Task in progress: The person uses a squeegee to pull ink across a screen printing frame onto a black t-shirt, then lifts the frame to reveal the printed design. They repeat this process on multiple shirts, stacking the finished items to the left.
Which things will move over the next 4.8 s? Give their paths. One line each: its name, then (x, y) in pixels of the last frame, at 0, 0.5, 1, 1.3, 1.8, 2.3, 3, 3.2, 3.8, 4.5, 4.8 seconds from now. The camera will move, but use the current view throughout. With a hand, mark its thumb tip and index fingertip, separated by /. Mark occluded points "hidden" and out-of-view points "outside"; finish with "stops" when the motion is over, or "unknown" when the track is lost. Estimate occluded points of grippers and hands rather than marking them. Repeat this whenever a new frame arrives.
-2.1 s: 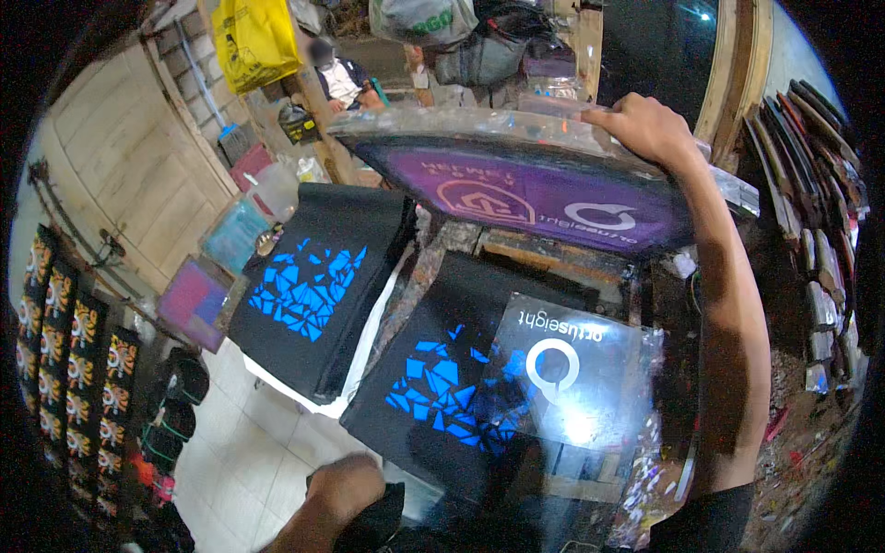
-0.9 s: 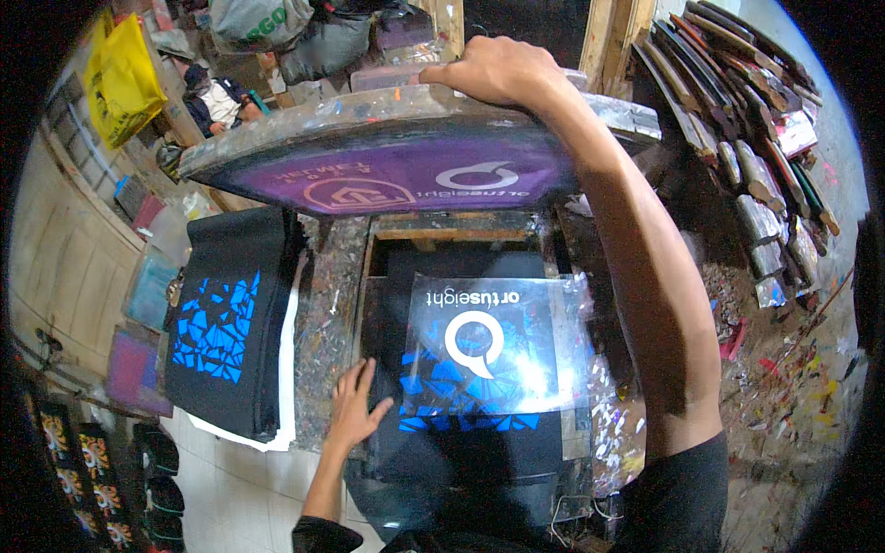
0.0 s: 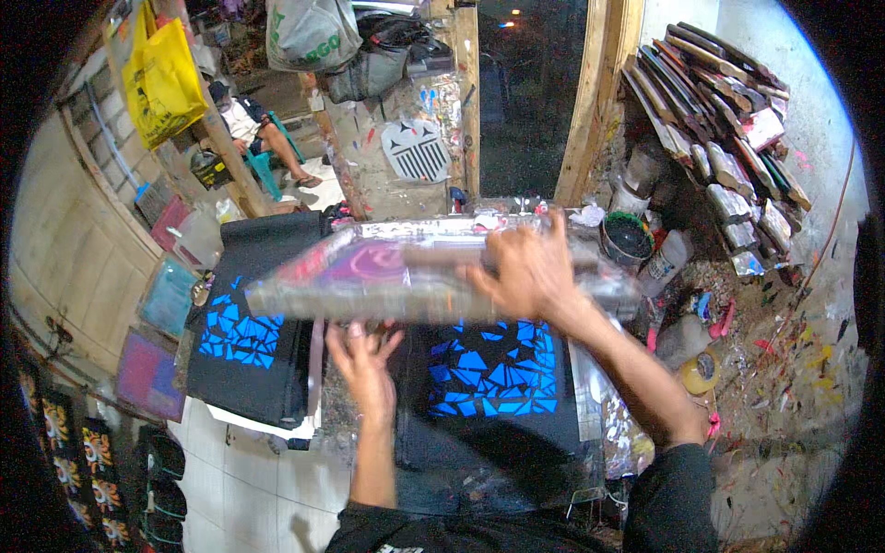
wooden screen printing frame with purple mesh: (442, 274) (445, 326) (448, 332) (454, 325) (442, 248) (423, 183) (437, 193) (447, 181) (443, 167) (447, 321) (443, 325)
wooden-handled squeegee: (498, 257) (494, 350) (495, 299) (499, 377) (505, 211) (496, 113) (489, 138) (495, 118) (486, 101) (502, 369) (494, 284)
clear film with white logo: (508, 334) (508, 334) (508, 334) (508, 334) (508, 334) (508, 334) (575, 334) (596, 313) stops
black fabric with blue shard print: (491, 380) (491, 380) (491, 380) (491, 380) (491, 380) (454, 337) (268, 346) (268, 346) hidden hidden hidden
black fabric with blue shard print: hidden hidden hidden hidden hidden hidden (478, 364) (489, 364) (489, 361) (482, 438) (482, 438)
left hand: (372, 344)/(353, 330) (391, 404)/(390, 410) (388, 409)/(391, 420) (386, 401)/(385, 411) (369, 289)/(353, 279) (380, 258)/(370, 256) (578, 410)/(581, 382) (441, 397)/(434, 364) (463, 400)/(443, 363) (389, 401)/(389, 407) (388, 405)/(385, 406)
right hand: (464, 273)/(494, 248) (485, 350)/(484, 341) (474, 312)/(492, 294) (477, 389)/(492, 372) (461, 224)/(509, 210) (463, 108)/(519, 116) (454, 133)/(507, 136) (449, 118)/(497, 112) (449, 98)/(495, 92) (487, 379)/(497, 366) (482, 293)/(488, 282)

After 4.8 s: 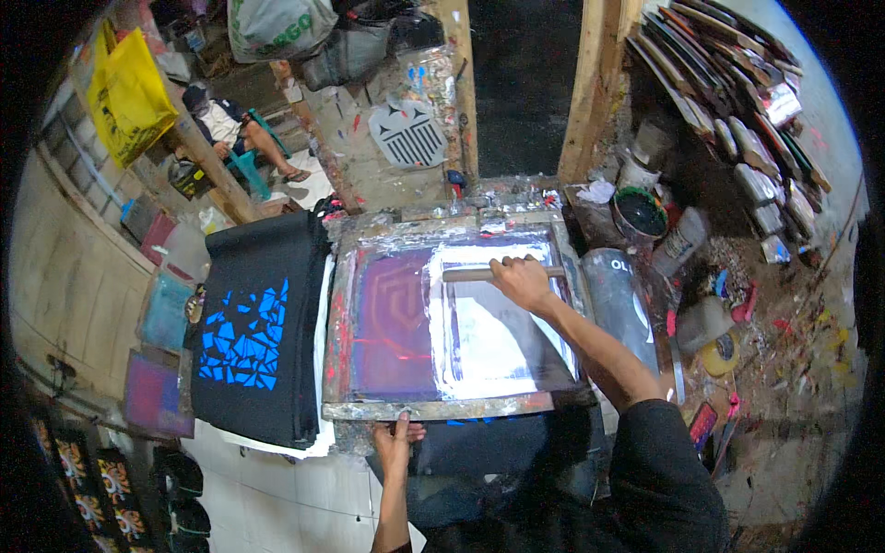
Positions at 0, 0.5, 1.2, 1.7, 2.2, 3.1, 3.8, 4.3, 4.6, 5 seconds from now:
wooden screen printing frame with purple mesh: (454, 321) (456, 322) (455, 323) (460, 320) (463, 273) (438, 163) (436, 157) (443, 166) (442, 162) (439, 150)
wooden-handled squeegee: (505, 274) (499, 228) (490, 240) (513, 377) (519, 243) (488, 79) (484, 76) (481, 78) (488, 78) (475, 55)
clear film with white logo: (617, 304) (617, 304) (617, 304) (617, 304) (617, 304) (617, 304) (617, 304) (570, 317) (604, 302) (604, 302)
black fabric with blue shard print: (505, 440) (505, 440) (505, 440) (505, 440) (505, 440) (331, 343) (251, 350) (251, 350) (251, 350) hidden
black fabric with blue shard print: hidden hidden hidden hidden hidden (522, 358) (522, 358) (522, 358) (503, 368) (506, 364)
left hand: (403, 413)/(399, 413) (401, 415)/(398, 419) (399, 418)/(395, 423) (397, 413)/(396, 418) (426, 349)/(416, 337) (192, 334)/(183, 333) (523, 165)/(493, 130) (599, 369)/(601, 338) (444, 404)/(437, 370) (455, 412)/(446, 374)
right hand: (492, 283)/(498, 272) (480, 247)/(489, 225) (475, 259)/(484, 241) (499, 384)/(506, 369) (474, 258)/(529, 231) (446, 76)/(500, 74) (445, 73)/(503, 74) (443, 85)/(496, 75) (440, 75)/(490, 66) (445, 54)/(497, 52)

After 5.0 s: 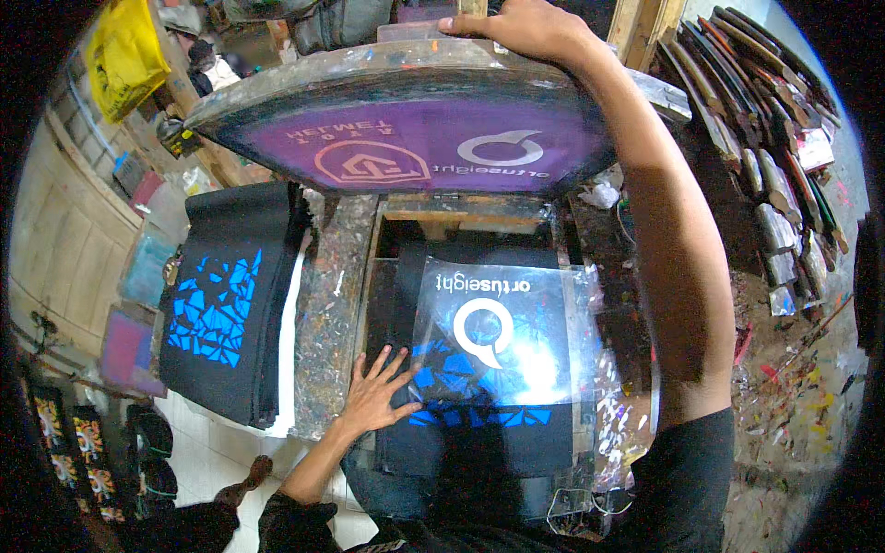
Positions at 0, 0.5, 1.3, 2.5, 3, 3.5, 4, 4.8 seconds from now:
wooden screen printing frame with purple mesh: (429, 131) (428, 177) (433, 318) (420, 315) (431, 317) (430, 316) (434, 319) (413, 178)
wooden-handled squeegee: (484, 30) (506, 130) (488, 355) (475, 319) (494, 272) (480, 241) (488, 382) (509, 105)
clear film with white logo: (498, 332) (498, 332) (498, 332) (498, 332) (498, 332) (498, 332) (498, 332) (601, 338)
black fabric with blue shard print: (477, 366) (463, 447) stops
left hand: (419, 408)/(414, 368) (446, 330)/(423, 293) (358, 399)/(360, 402) (360, 402)/(363, 411) (355, 408)/(352, 412) (356, 406)/(353, 409) (353, 406)/(349, 406) (572, 395)/(576, 349)
right hand: (448, 24)/(511, 31) (455, 124)/(518, 122) (475, 368)/(479, 345) (460, 339)/(470, 311) (468, 280)/(491, 264) (453, 257)/(474, 234) (471, 384)/(481, 373) (465, 105)/(532, 106)

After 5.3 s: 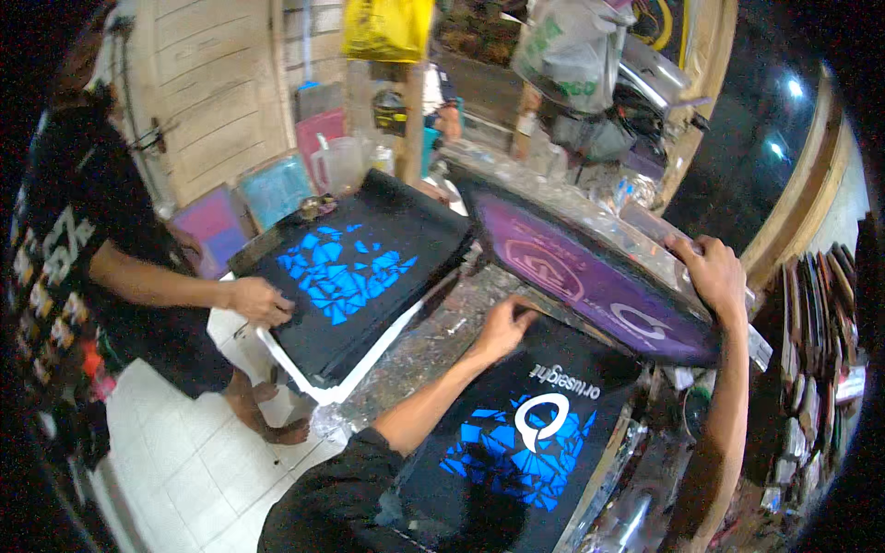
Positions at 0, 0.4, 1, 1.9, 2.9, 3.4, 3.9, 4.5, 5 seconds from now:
wooden screen printing frame with purple mesh: (581, 270) (592, 280) (613, 283) (603, 313) (507, 392) (507, 397) (509, 396) (574, 355) (587, 277)
wooden-handled squeegee: (684, 252) (679, 239) (681, 248) (667, 299) (572, 379) (577, 368) (524, 464) (644, 352) (679, 261)
black fabric with blue shard print: (523, 435) (353, 294) (245, 305) hidden hidden hidden hidden hidden hidden
black fabric with blue shard print: hidden (516, 453) (523, 458) (552, 474) (552, 474) (552, 474) (552, 474) (552, 474) (526, 455)
left hand: (530, 315)/(523, 308) (304, 214)/(292, 195) (457, 449)/(468, 416) (550, 448)/(557, 423) (407, 425)/(402, 430) (405, 423)/(403, 432) (404, 423)/(397, 426) (561, 477)/(557, 456) (507, 367)/(503, 358)
right hand: (675, 241)/(695, 253) (665, 232)/(690, 247) (660, 231)/(687, 244) (643, 284)/(665, 284) (557, 379)/(571, 373) (556, 368)/(574, 360) (509, 460)/(527, 457) (612, 344)/(647, 355) (664, 245)/(687, 269)

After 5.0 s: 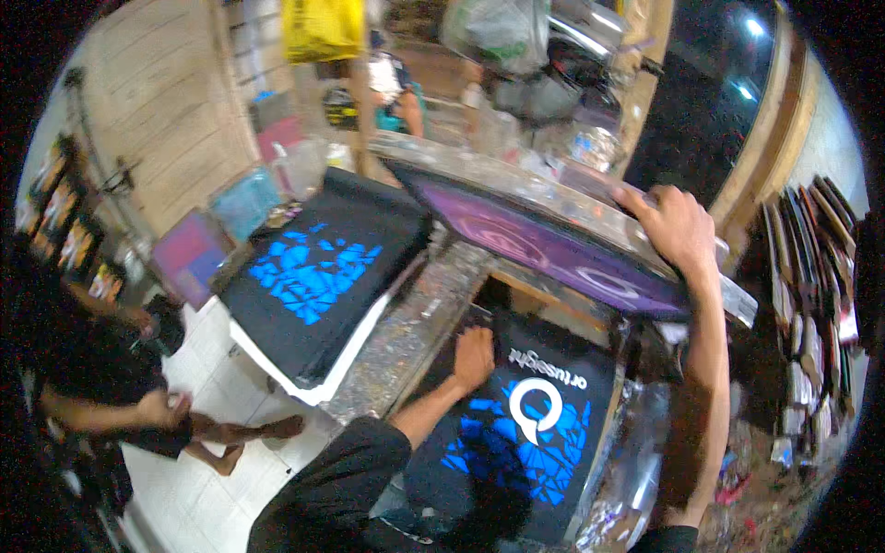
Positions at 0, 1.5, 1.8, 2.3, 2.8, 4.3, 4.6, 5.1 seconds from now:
wooden screen printing frame with purple mesh: (546, 238) (558, 223) (556, 224) (565, 246) (554, 193) (564, 228) (559, 242) (496, 369)
wooden-handled squeegee: (643, 207) (648, 183) (647, 179) (641, 206) (659, 155) (645, 182) (639, 212) (530, 424)
clear film with white logo: (633, 449) (633, 449) (633, 449) (633, 449) (633, 449) (633, 449) (567, 420) (661, 470)
black fabric with blue shard print: (514, 429) (113, 371) (113, 371) hidden hidden hidden hidden hidden
black fabric with blue shard print: (321, 270) (318, 271) (191, 305) (449, 444) (567, 433) (516, 425) (473, 491) (473, 491)
left hand: (490, 342)/(484, 333) (362, 202)/(365, 192) (157, 238)/(149, 229) (532, 348)/(538, 335) (535, 441)/(552, 416) (447, 446)/(458, 411) (512, 451)/(517, 415) (409, 410)/(405, 411)
right hand: (623, 192)/(654, 215) (630, 169)/(659, 195) (622, 161)/(656, 184) (609, 191)/(645, 200) (604, 146)/(615, 138) (611, 166)/(643, 170) (609, 196)/(642, 205) (506, 432)/(525, 422)

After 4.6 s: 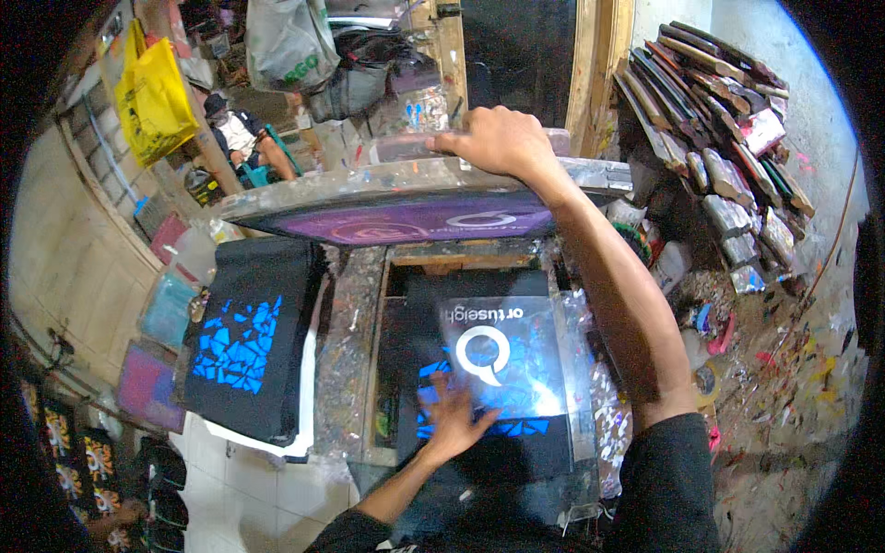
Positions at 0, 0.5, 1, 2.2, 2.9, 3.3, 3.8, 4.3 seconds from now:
wooden screen printing frame with purple mesh: (422, 207) (434, 344) (370, 333) (439, 348) (414, 216) (408, 201) (415, 206) (423, 199)
wooden-handled squeegee: (470, 144) (488, 376) (483, 269) (491, 397) (478, 149) (477, 128) (469, 130) (475, 135)
clear film with white logo: (501, 357) (636, 354) (636, 354) (636, 354) (547, 342) (603, 368) stops
black fabric with blue shard print: (477, 380) (477, 380) (477, 380) (477, 380) (477, 380) (475, 375) (231, 371) (203, 372)
black fabric with blue shard print: hidden hidden hidden hidden hidden hidden (462, 395) (479, 379)
left hand: (487, 407)/(473, 374) (380, 417)/(380, 420) (336, 490)/(315, 436) (387, 435)/(369, 411) (540, 407)/(544, 368) (428, 275)/(424, 264) (263, 323)/(239, 307) (462, 414)/(454, 381)
right hand: (431, 146)/(475, 136) (471, 393)/(484, 376) (466, 289)/(476, 269) (465, 403)/(487, 386) (443, 162)/(498, 158) (447, 135)/(500, 132) (444, 133)/(492, 130) (434, 136)/(489, 132)

